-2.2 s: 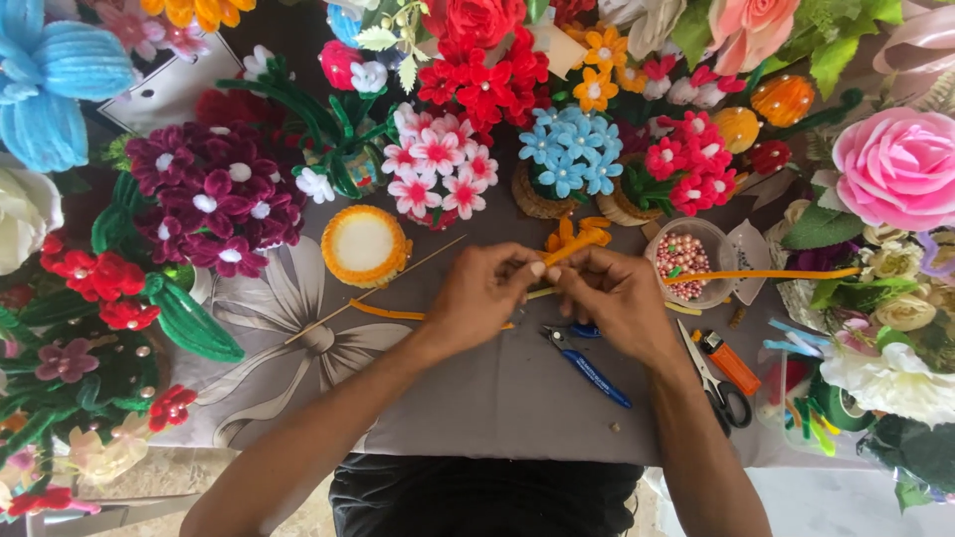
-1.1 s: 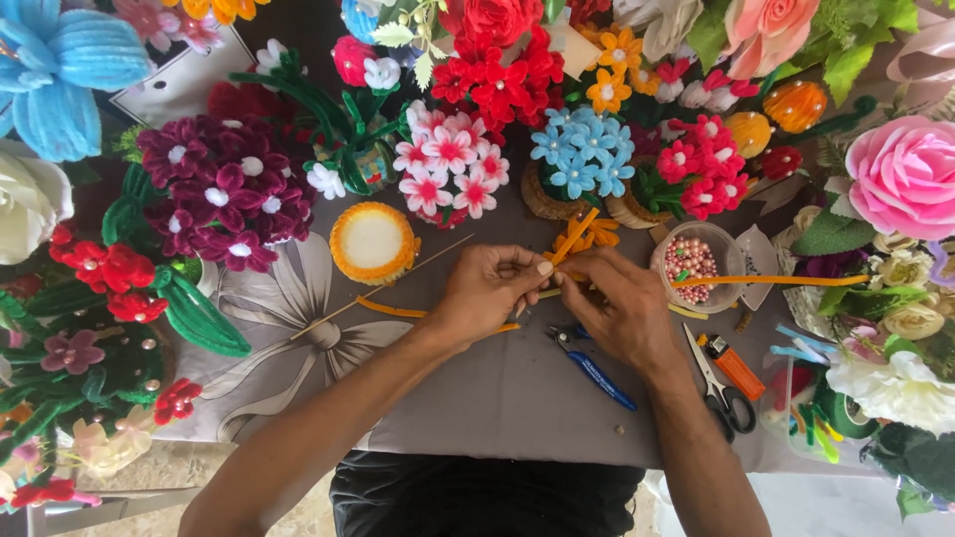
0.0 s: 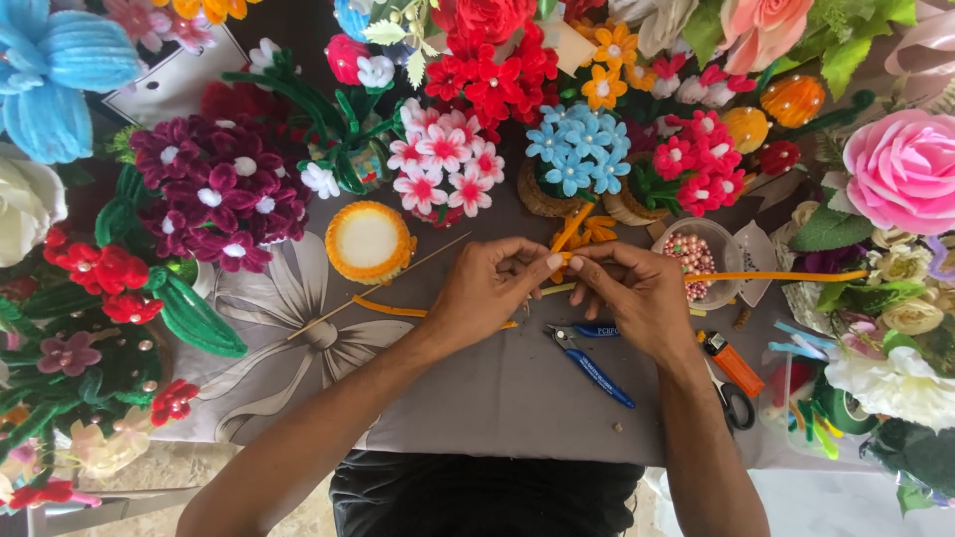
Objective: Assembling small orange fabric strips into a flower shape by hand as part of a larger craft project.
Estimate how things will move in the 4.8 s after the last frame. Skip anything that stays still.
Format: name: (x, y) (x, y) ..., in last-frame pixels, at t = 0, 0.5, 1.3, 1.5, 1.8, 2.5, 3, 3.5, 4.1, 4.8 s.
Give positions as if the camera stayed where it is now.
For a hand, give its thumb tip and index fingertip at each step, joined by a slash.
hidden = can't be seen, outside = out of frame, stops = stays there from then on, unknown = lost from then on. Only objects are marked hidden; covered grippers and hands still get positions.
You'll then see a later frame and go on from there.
orange pipe cleaner: (563, 251) (563, 269) (555, 269) (554, 269) (555, 270) (561, 279) (567, 284) (571, 268) (575, 263) (559, 265)
left hand: (552, 261)/(553, 263) (543, 281)/(549, 280) (542, 283)/(546, 283) (541, 285)/(544, 285) (544, 286)/(546, 282) (552, 297)/(554, 294) (559, 304)/(561, 301) (557, 276)/(563, 271) (561, 274)/(563, 264) (552, 269)/(553, 261)
right hand: (574, 261)/(569, 255) (582, 276)/(577, 288) (559, 291)/(547, 268) (558, 291)/(548, 270) (566, 290)/(551, 275) (579, 282)/(576, 272) (578, 274)/(587, 244) (586, 254)/(589, 249) (600, 247)/(607, 219) (569, 261)/(571, 264)

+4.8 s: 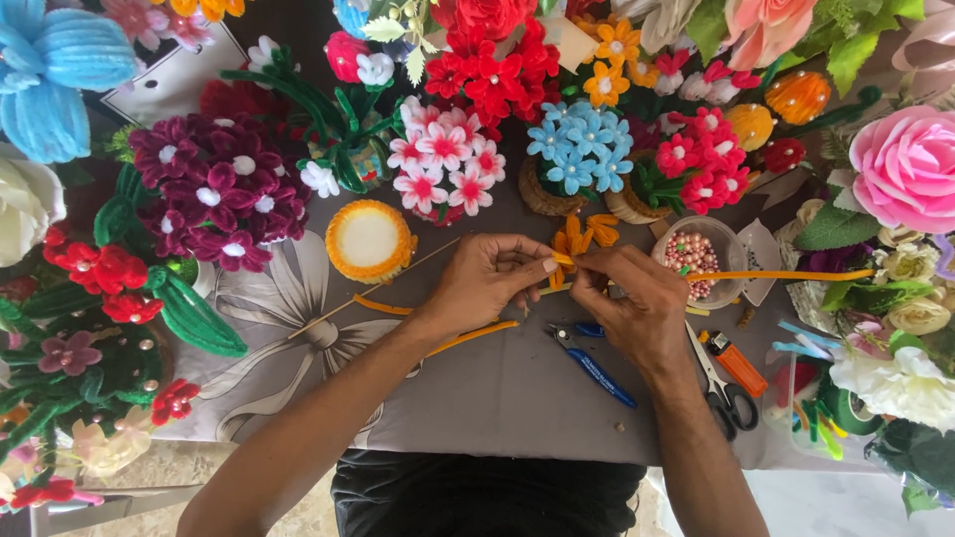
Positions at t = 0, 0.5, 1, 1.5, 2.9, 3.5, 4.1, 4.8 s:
orange pipe cleaner: (561, 264) (558, 262) (555, 263) (554, 265) (551, 276) (542, 274) (557, 274) (553, 268)
left hand: (554, 268)/(555, 260) (550, 262)/(552, 258) (550, 264)/(552, 257) (550, 263)/(551, 259) (547, 278)/(551, 277) (536, 271)/(541, 274) (554, 267)/(555, 268) (548, 257)/(555, 256)
right hand: (571, 260)/(573, 263) (576, 256)/(574, 253) (571, 256)/(562, 257) (570, 259)/(563, 260) (556, 275)/(560, 276) (554, 274)/(551, 264) (567, 262)/(564, 269) (569, 255)/(563, 256)

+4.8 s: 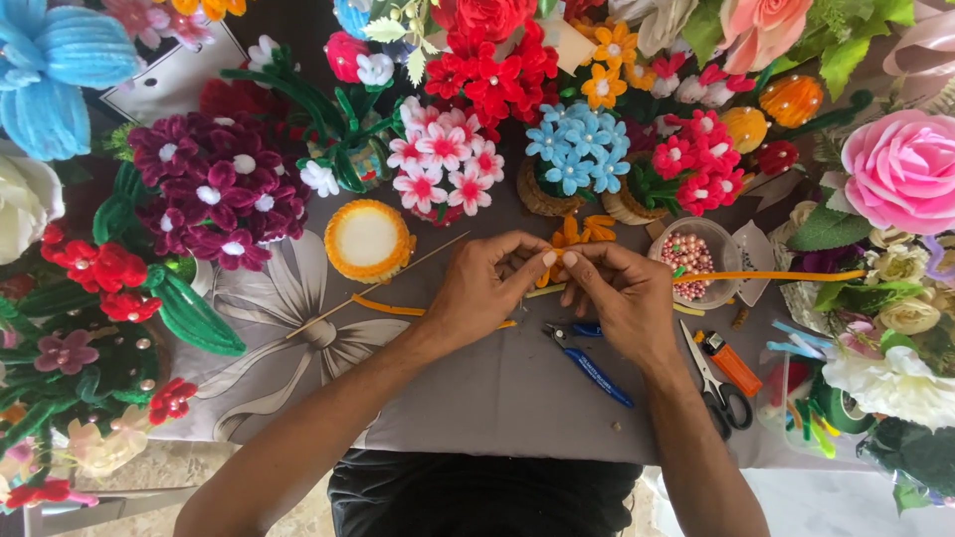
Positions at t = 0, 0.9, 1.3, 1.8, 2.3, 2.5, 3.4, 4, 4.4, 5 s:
orange pipe cleaner: (551, 267) (545, 264) (544, 265) (547, 263) (544, 247) (544, 248) (549, 251) (550, 262) (551, 266) (559, 266)
left hand: (546, 256)/(553, 256) (538, 255)/(544, 259) (542, 253)/(545, 261) (541, 253)/(546, 253) (539, 238)/(538, 232) (543, 243)/(539, 235) (533, 251)/(537, 247) (540, 257)/(547, 259) stops
right hand: (567, 255)/(561, 256) (551, 267)/(550, 250) (561, 266)/(554, 256) (559, 263)/(557, 249) (547, 274)/(550, 256) (549, 269)/(546, 255) (561, 265)/(553, 249) (556, 270)/(552, 249) stops

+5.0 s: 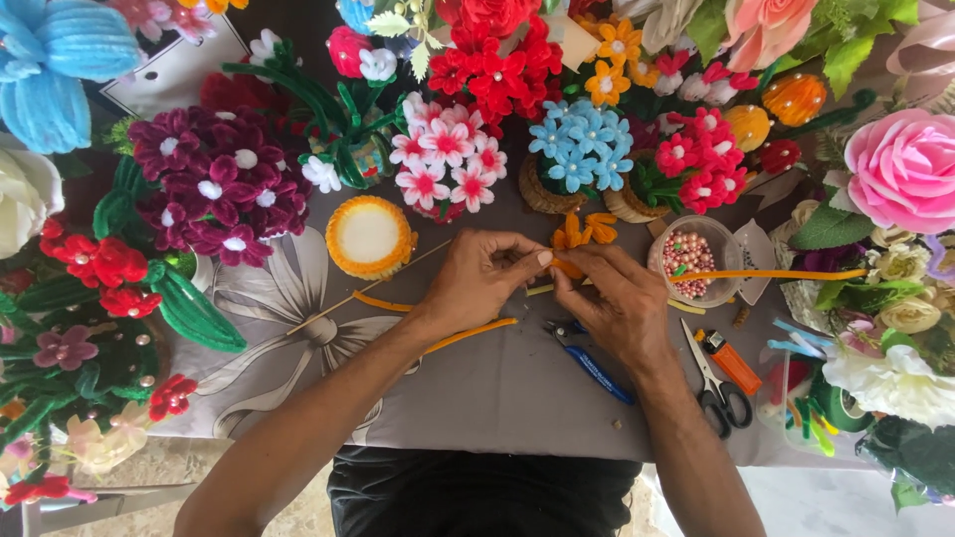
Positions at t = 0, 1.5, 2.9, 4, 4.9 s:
orange pipe cleaner: (463, 334) (463, 334) (567, 270) (574, 261) (578, 278)
left hand: (548, 256)/(552, 258) (542, 254)/(546, 259) (555, 272)/(564, 273) (562, 267)/(569, 266) (565, 285)/(572, 291)
right hand: (554, 268)/(555, 257) (565, 266)/(554, 258) (576, 275)/(576, 265) (585, 265)/(586, 257) (586, 280)/(584, 276)

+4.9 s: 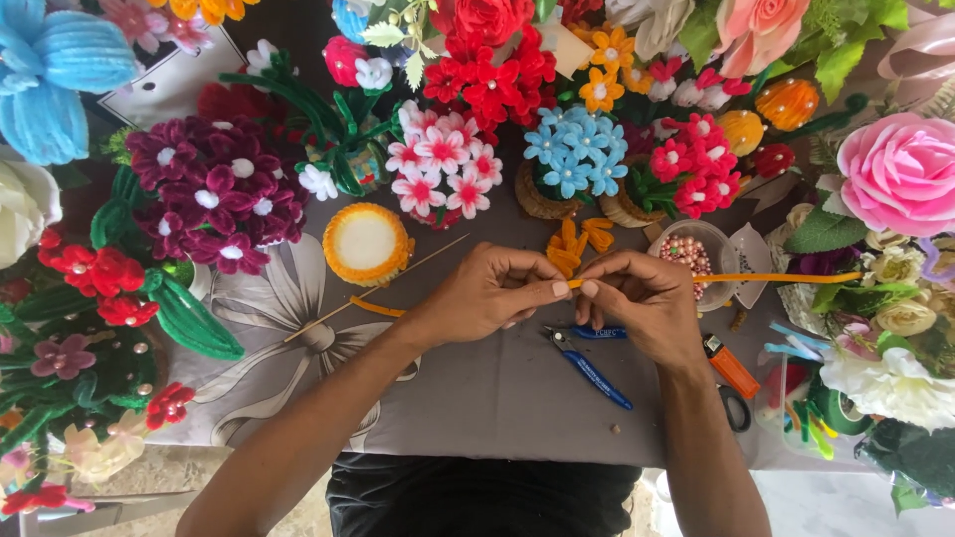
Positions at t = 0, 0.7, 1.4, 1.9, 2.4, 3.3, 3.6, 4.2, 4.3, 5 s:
orange pipe cleaner: (575, 283) (569, 273) (566, 270) (571, 293) (575, 292) (561, 265) (559, 265) (565, 273) stops
left hand: (562, 291)/(569, 296) (563, 281)/(569, 282) (542, 235)/(561, 258) (563, 292)/(548, 324) (568, 300)/(539, 331) (560, 263)/(564, 281) (564, 254)/(567, 275) (562, 272)/(551, 300) (564, 273)/(556, 297) (566, 273)/(562, 291)
right hand: (583, 285)/(581, 281) (575, 274)/(572, 268) (625, 247)/(620, 241) (589, 270)/(587, 265) (582, 279)/(581, 277) (570, 271)/(569, 261) (569, 273)/(569, 256) (572, 278)/(571, 265) (571, 278)/(572, 269) (573, 275)/(572, 273)

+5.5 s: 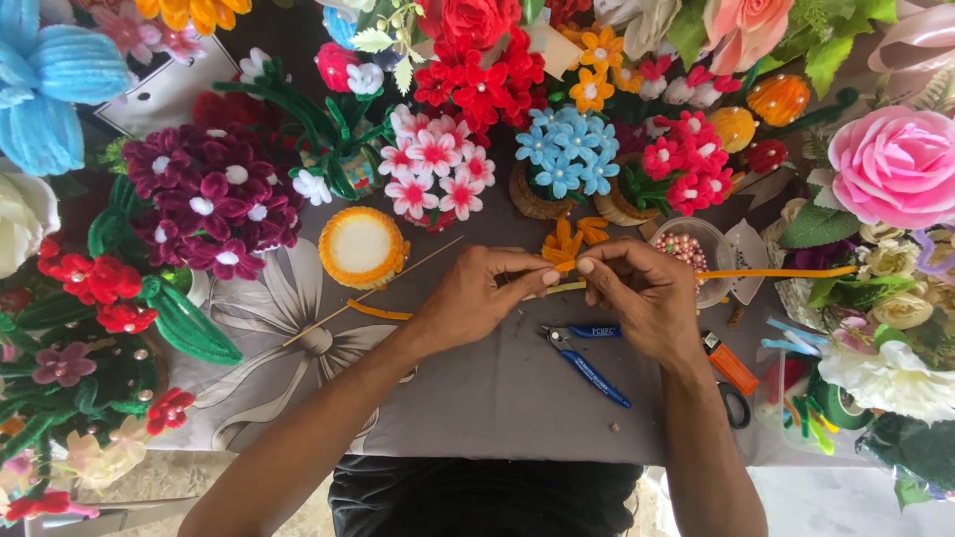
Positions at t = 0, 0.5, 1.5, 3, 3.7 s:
right hand: (581, 264)/(581, 262) (598, 257)/(596, 254) (617, 256)/(613, 249) (592, 257)/(598, 262) (596, 253)/(600, 250)

